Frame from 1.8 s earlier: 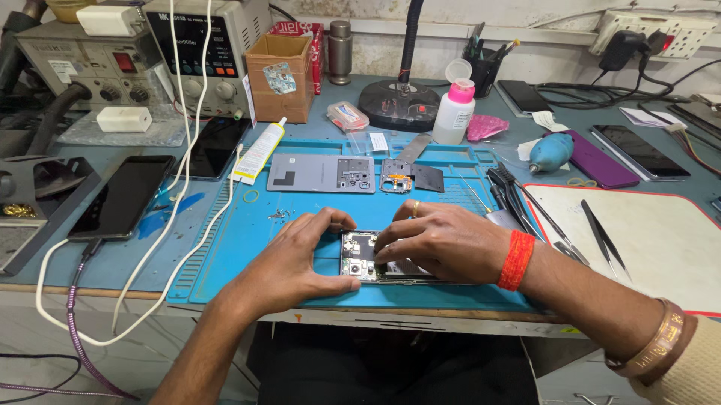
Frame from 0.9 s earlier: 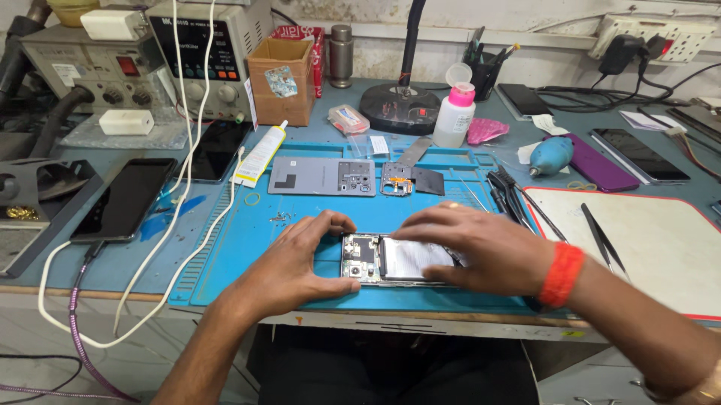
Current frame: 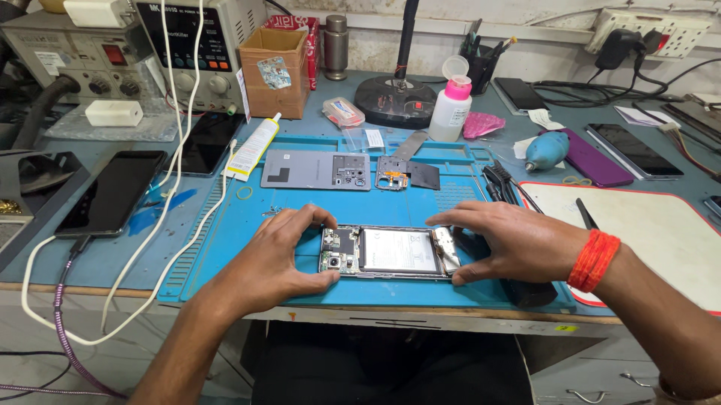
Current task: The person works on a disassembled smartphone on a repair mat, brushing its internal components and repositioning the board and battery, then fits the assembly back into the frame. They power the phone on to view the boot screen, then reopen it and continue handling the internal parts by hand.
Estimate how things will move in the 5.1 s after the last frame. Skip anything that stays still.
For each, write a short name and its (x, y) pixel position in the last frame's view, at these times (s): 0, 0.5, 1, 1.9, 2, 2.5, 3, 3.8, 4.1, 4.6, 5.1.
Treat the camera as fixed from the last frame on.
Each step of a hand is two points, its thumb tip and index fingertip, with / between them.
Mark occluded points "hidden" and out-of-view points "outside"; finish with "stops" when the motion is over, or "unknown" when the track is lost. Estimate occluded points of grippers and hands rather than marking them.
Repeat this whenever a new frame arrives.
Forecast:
small narrow circuit board: (446, 247) (418, 258) stops
right hand: (448, 288)/(424, 219) (432, 212)/(425, 197) (435, 238)/(435, 229) (430, 222)/(440, 223) (434, 225)/(439, 223) (438, 240)/(447, 239) (440, 239)/(443, 236) (446, 245)/(449, 237) (448, 258)/(443, 245) (440, 257)/(455, 249) (432, 253)/(443, 247)

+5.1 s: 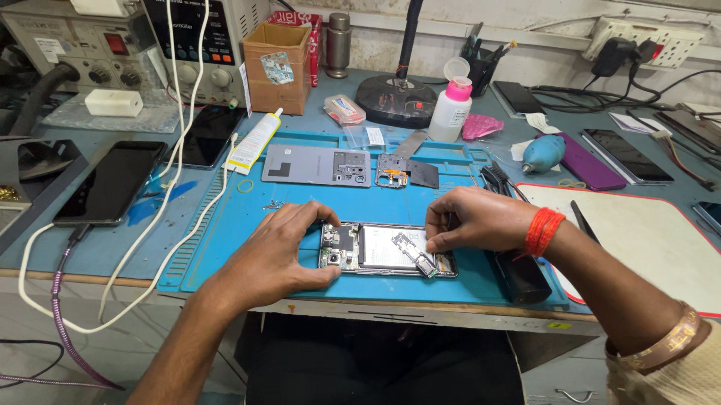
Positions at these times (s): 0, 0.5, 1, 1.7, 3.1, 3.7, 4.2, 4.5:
opened smartphone chassis with battery: (388, 249) (387, 249) (389, 249) (388, 249) (387, 249) (389, 251) (396, 255) (398, 260)
black cleaning brush: hidden hidden hidden hidden hidden (505, 189) (497, 80) (486, 84)
left hand: (334, 276)/(329, 227) (334, 277)/(329, 229) (335, 275)/(330, 227) (335, 274)/(330, 228) (333, 276)/(331, 226) (338, 278)/(333, 228) (344, 284)/(342, 232) (343, 290)/(343, 239)
right hand: (429, 251)/(439, 246) (444, 229)/(439, 218) (444, 235)/(445, 230) (445, 238)/(443, 230) (457, 217)/(450, 202) (495, 197)/(504, 192) (497, 88)/(498, 75) (478, 89)/(477, 84)

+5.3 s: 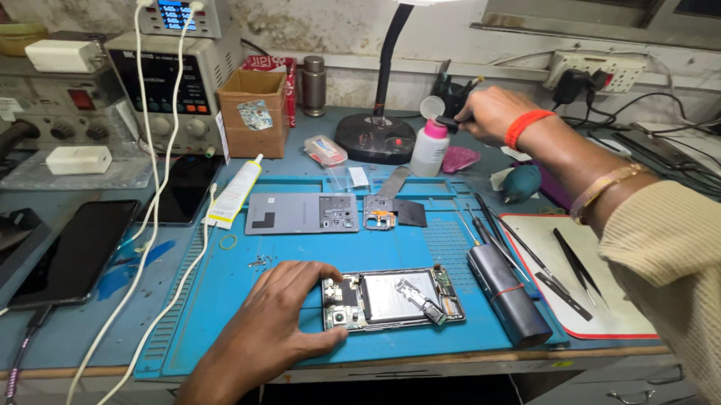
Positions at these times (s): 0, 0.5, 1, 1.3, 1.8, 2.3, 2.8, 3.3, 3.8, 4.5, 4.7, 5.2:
black cleaning brush: (456, 124) (459, 117) (449, 116) (458, 99) (464, 200) (453, 245) (449, 248) (451, 248) (447, 245) (441, 226) (443, 234) (448, 216)
left hand: (342, 336)/(336, 278) (342, 336)/(334, 278) (342, 334)/(335, 277) (340, 331)/(333, 275) (344, 323)/(349, 277) (329, 328)/(334, 269) stops
right hand: (458, 130)/(445, 121) (450, 128)/(449, 121) (446, 123)/(435, 110) (447, 104)/(440, 91) (450, 205)/(454, 202) (441, 259)/(450, 251) (440, 266)/(450, 256) (442, 266)/(452, 256) (438, 265)/(449, 256) (426, 242)/(439, 233) (431, 253)/(442, 243) (433, 223)/(445, 217)

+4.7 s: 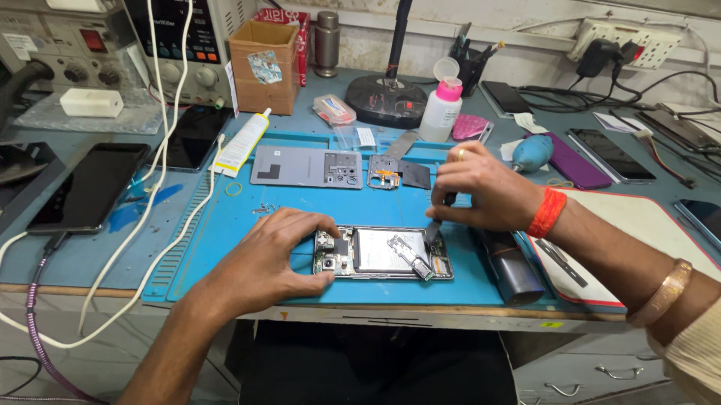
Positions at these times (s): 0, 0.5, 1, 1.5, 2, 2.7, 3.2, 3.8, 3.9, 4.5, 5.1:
black cleaning brush: (447, 202) (453, 186) (450, 213) (451, 204) (452, 213) (451, 215) (450, 200) (497, 158) (495, 165) (481, 160) (478, 62)
right hand: (433, 220)/(446, 212) (438, 191)/(450, 187) (435, 209)/(447, 205) (441, 214)/(448, 209) (442, 232)/(449, 225) (442, 235)/(448, 227) (438, 216)/(446, 208) (480, 138)/(484, 156) (477, 148)/(486, 166) (473, 139)/(476, 165) (468, 60)/(465, 53)

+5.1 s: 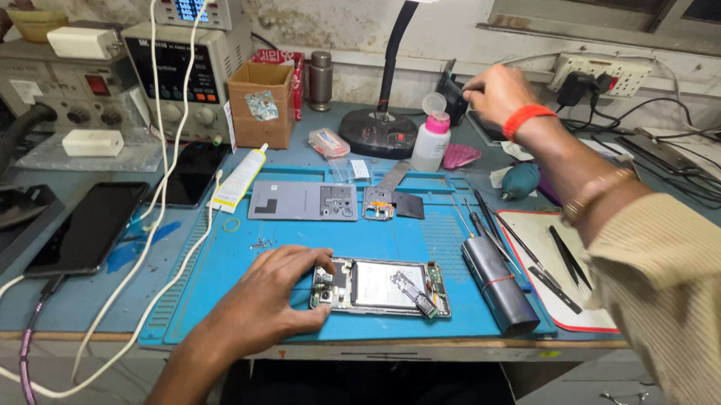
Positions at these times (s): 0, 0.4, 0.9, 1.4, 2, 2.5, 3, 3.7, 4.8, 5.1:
black cleaning brush: (464, 94) (456, 106) (468, 98) (468, 151) (451, 242) (446, 241) (449, 240) (449, 236) (461, 204) (412, 222)
left hand: (323, 313)/(328, 255) (326, 315)/(329, 264) (324, 315)/(326, 261) (323, 313)/(325, 253) (320, 312)/(325, 258) (323, 311)/(324, 263) (321, 311)/(326, 261) (321, 311)/(325, 258) (330, 313)/(328, 261) (338, 314)/(354, 268)
right hand: (454, 93)/(451, 86) (451, 105)/(445, 97) (456, 89)/(453, 83) (473, 151)/(458, 146) (439, 266)/(448, 258) (440, 268)/(444, 258) (440, 263)/(447, 254) (438, 254)/(446, 244) (447, 205)/(454, 200) (398, 225)/(409, 220)

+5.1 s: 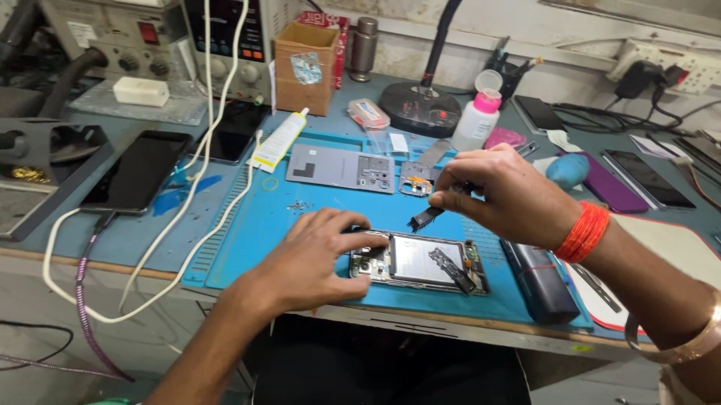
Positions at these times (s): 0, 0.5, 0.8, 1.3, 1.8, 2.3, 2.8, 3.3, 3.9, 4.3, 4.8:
black cleaning brush: (447, 202) (422, 206) (418, 200) (460, 98) (508, 96) (509, 97) (506, 99) (509, 86) (484, 95) (449, 200) (431, 202)
left hand: (362, 285)/(381, 243) (376, 284)/(390, 229) (372, 282)/(378, 228) (370, 282)/(376, 233) (364, 289)/(373, 235) (361, 288)/(368, 232) (357, 287)/(366, 232) (359, 288)/(365, 236) (360, 287)/(366, 235) (364, 284)/(369, 231) (371, 290)/(376, 232)
right hand: (433, 204)/(444, 200) (410, 229)/(415, 219) (405, 228)/(405, 221) (461, 93)/(463, 86) (495, 94)/(500, 89) (486, 94)/(495, 105) (486, 96)/(486, 97) (488, 73)/(495, 83) (475, 84)/(469, 106) (430, 181)/(445, 204) (435, 211)/(434, 202)

